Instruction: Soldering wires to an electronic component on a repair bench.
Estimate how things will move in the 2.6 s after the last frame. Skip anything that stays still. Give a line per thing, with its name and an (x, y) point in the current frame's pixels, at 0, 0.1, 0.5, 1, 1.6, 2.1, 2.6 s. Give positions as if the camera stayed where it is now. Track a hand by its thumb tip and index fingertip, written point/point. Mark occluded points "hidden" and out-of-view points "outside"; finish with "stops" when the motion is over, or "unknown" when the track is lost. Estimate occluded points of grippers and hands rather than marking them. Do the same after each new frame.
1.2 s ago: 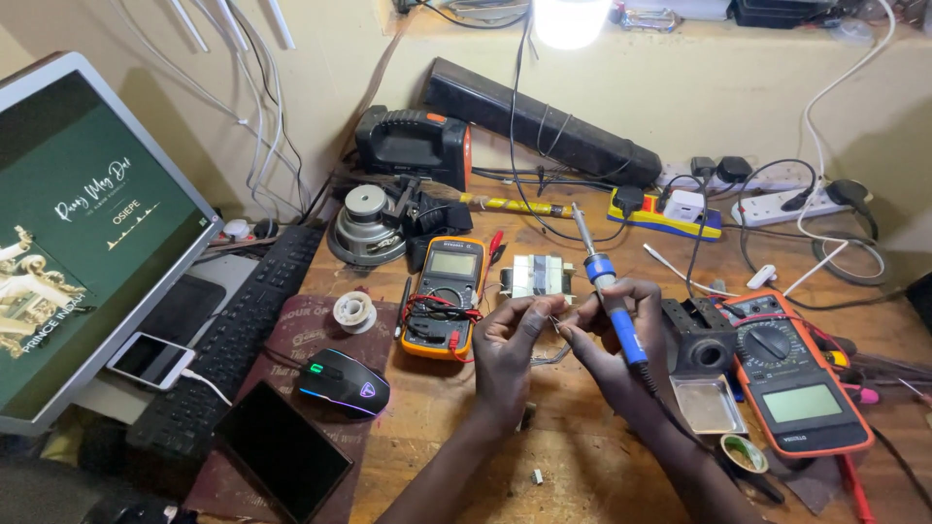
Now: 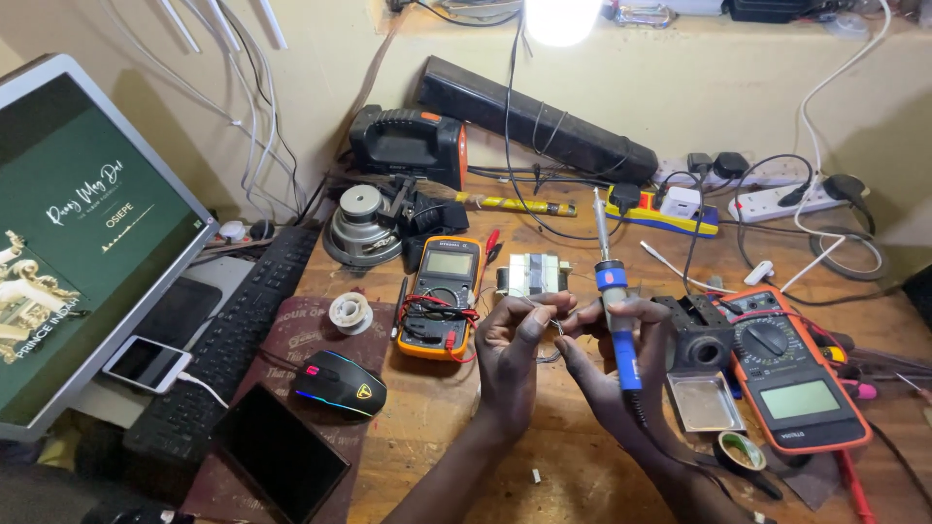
blue soldering iron: (616, 311) (620, 312) (617, 314) (619, 315) (617, 305) (619, 311) (655, 307)
thin solder wire piece: (556, 326) (557, 328) (556, 329) (550, 328) (565, 328) (562, 341) (548, 305)
left hand: (545, 313)/(552, 320) (548, 313)/(555, 318) (547, 314)/(554, 321) (536, 315)/(549, 317) (554, 336)/(560, 337) (558, 338)/(560, 346) (529, 299)/(544, 291)
right hand: (562, 347)/(613, 315) (565, 344)/(617, 314) (565, 349)/(615, 319) (572, 347)/(618, 319) (570, 336)/(616, 301) (576, 340)/(617, 313) (644, 317)/(649, 304)

